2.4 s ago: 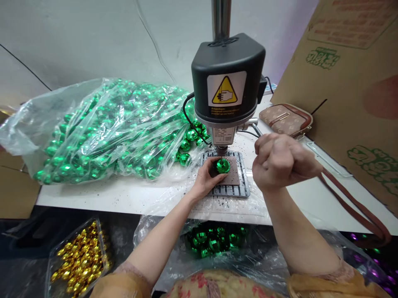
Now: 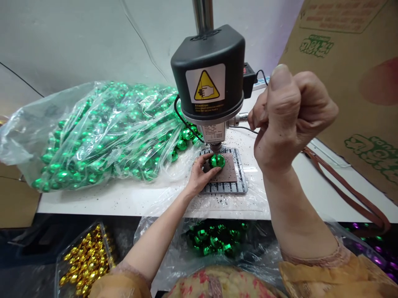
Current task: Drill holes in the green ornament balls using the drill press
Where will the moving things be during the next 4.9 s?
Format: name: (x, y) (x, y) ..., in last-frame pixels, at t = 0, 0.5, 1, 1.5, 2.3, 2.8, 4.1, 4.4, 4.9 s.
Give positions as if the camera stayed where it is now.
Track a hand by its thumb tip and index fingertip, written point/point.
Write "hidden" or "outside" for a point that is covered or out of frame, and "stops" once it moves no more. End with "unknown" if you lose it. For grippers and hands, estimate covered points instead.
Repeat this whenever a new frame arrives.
green faceted ornament ball: (182, 145) (182, 145) (182, 145) (182, 145) (182, 145) (185, 146) (218, 164) stops
drill press feed lever: (248, 118) (246, 124) (248, 126) (248, 131) (241, 118) (243, 118) (246, 120) (248, 123) (248, 126)
left hand: (220, 167)/(214, 155) (223, 170)/(216, 158) (223, 170)/(216, 157) (223, 171)/(215, 157) (185, 166)/(191, 163) (191, 150)/(185, 140) (225, 170)/(217, 156) stops
right hand: (277, 66)/(280, 123) (273, 99)/(276, 140) (265, 126)/(276, 156) (254, 145)/(269, 168) (275, 73)/(270, 123) (273, 79)/(275, 128) (270, 95)/(277, 138) (273, 113)/(276, 150) (263, 135)/(273, 160)

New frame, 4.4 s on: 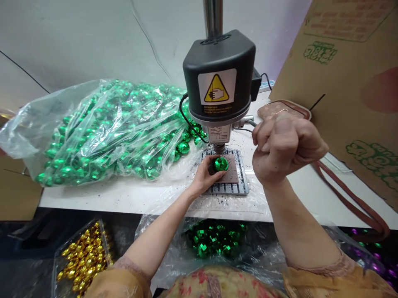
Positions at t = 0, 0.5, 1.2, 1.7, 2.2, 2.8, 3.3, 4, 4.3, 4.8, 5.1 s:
green faceted ornament ball: (221, 165) (220, 165) (220, 166) (199, 175) (183, 178) (173, 198) (183, 199) (182, 213) (182, 217) (203, 177) (214, 166)
left hand: (228, 170)/(219, 157) (228, 171)/(218, 157) (227, 170)/(218, 157) (212, 172)/(201, 163) (206, 171)/(193, 163) (207, 180)/(191, 169) (209, 182)/(200, 176) (215, 188)/(197, 186) (215, 191)/(195, 189) (211, 171)/(199, 165) (217, 163)/(208, 157)
right hand: (280, 116)/(281, 152) (268, 137)/(277, 162) (273, 109)/(276, 147) (279, 39)/(283, 96) (289, 36)/(282, 99) (289, 43)/(282, 101) (288, 46)/(282, 104) (287, 52)/(285, 107) (294, 51)/(286, 107) (291, 54)/(280, 107) (288, 52)/(283, 109)

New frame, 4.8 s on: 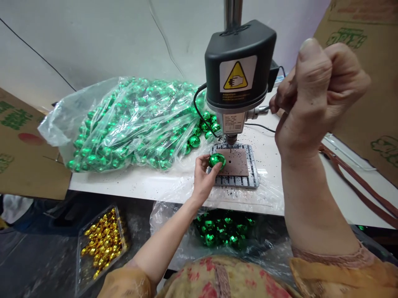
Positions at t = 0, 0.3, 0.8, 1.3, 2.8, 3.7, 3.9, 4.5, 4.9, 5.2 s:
green faceted ornament ball: (217, 161) (224, 155) (231, 158) (230, 157) (230, 159) (217, 173) (229, 209) hidden hidden hidden
green faceted ornament ball: (193, 142) (193, 142) (193, 142) (193, 142) (193, 142) (193, 142) (193, 142) (195, 139) (201, 140) (222, 152)
left hand: (221, 163)/(210, 157) (228, 156)/(218, 150) (236, 162)/(227, 151) (237, 162)/(228, 151) (236, 164)/(226, 153) (227, 178)/(215, 168) (232, 224)/(238, 215) (197, 146)/(199, 138) (204, 139)/(200, 133) (224, 152)/(217, 148)
right hand: (311, 37)/(297, 93) (307, 36)/(300, 94) (313, 23)/(304, 89) (302, 51)/(301, 106) (299, 43)/(305, 92) (305, 35)/(305, 84) (306, 32)/(302, 87) (300, 48)/(300, 93) (303, 49)/(298, 98) (301, 49)/(302, 97)

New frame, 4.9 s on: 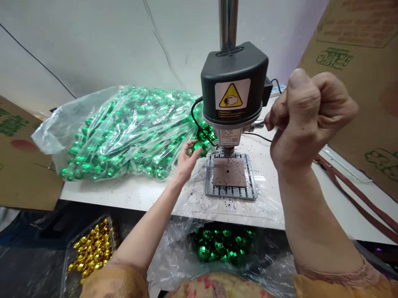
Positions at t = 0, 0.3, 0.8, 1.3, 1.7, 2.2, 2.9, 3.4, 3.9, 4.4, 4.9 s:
green faceted ornament ball: (199, 149) (220, 162) (228, 166) (230, 168) (230, 167) (230, 168) (223, 182) hidden hidden hidden hidden
green faceted ornament ball: hidden hidden hidden hidden hidden hidden hidden (203, 142) (203, 145) (217, 163) (226, 163)
left hand: (203, 149)/(198, 142) (223, 162)/(215, 157) (232, 171)/(226, 159) (234, 173)/(227, 161) (235, 174)/(228, 160) (235, 174)/(228, 161) (231, 186)/(220, 175) (199, 150)/(203, 147) (209, 147)/(200, 141) (221, 163)/(211, 158) (230, 168)/(221, 159)
right hand: (295, 74)/(293, 117) (294, 74)/(297, 116) (294, 68)/(299, 115) (291, 100)/(294, 141) (285, 124)/(291, 157) (275, 140)/(287, 164) (292, 76)/(294, 121) (296, 83)/(289, 126) (294, 87)/(297, 131) (297, 84)/(292, 128) (295, 86)/(293, 129)

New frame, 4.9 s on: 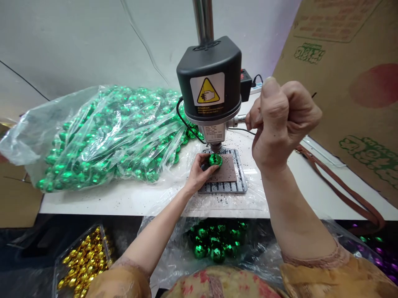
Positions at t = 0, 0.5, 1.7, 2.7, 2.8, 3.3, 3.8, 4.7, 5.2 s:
green faceted ornament ball: (215, 161) (219, 164) (219, 164) (217, 164) (216, 165) (206, 183) (214, 243) hidden hidden
drill press feed lever: (245, 120) (244, 120) (245, 127) (245, 114) stops
left hand: (219, 165)/(211, 156) (225, 171)/(216, 158) (225, 170)/(217, 158) (220, 170)/(213, 159) (219, 171)/(211, 157) (201, 180)/(203, 171) (220, 264)/(223, 228) (187, 148)/(192, 139) (192, 139)/(191, 133)
right hand: (265, 81)/(270, 123) (264, 88)/(271, 130) (256, 134)/(268, 158) (256, 47)/(268, 88) (252, 43)/(263, 81) (262, 35)/(269, 78) (259, 36)/(266, 81) (261, 35)/(265, 83) (261, 21)/(263, 86)

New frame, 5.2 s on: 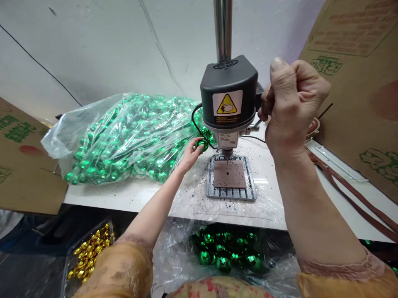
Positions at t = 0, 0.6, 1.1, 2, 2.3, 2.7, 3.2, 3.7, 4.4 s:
green faceted ornament ball: (201, 145) (215, 166) (224, 169) (228, 169) (228, 169) (228, 169) (229, 169) (229, 169) (223, 203)
drill press feed lever: (259, 122) (261, 123) (263, 122) (259, 130) (259, 132) (259, 133) (258, 134) (258, 130) (261, 121)
left hand: (203, 144)/(203, 138) (219, 167)/(216, 160) (229, 172)/(225, 161) (234, 173)/(227, 161) (234, 174)/(227, 162) (235, 173)/(227, 162) (235, 173)/(227, 162) (235, 173)/(227, 162) (233, 214)/(224, 196)
right hand: (277, 49)/(277, 99) (274, 55)/(280, 96) (280, 61)/(280, 98) (277, 109)/(282, 144) (278, 123)/(279, 152) (271, 133)/(280, 160) (268, 144)/(280, 166) (275, 98)/(284, 134) (276, 51)/(285, 82)

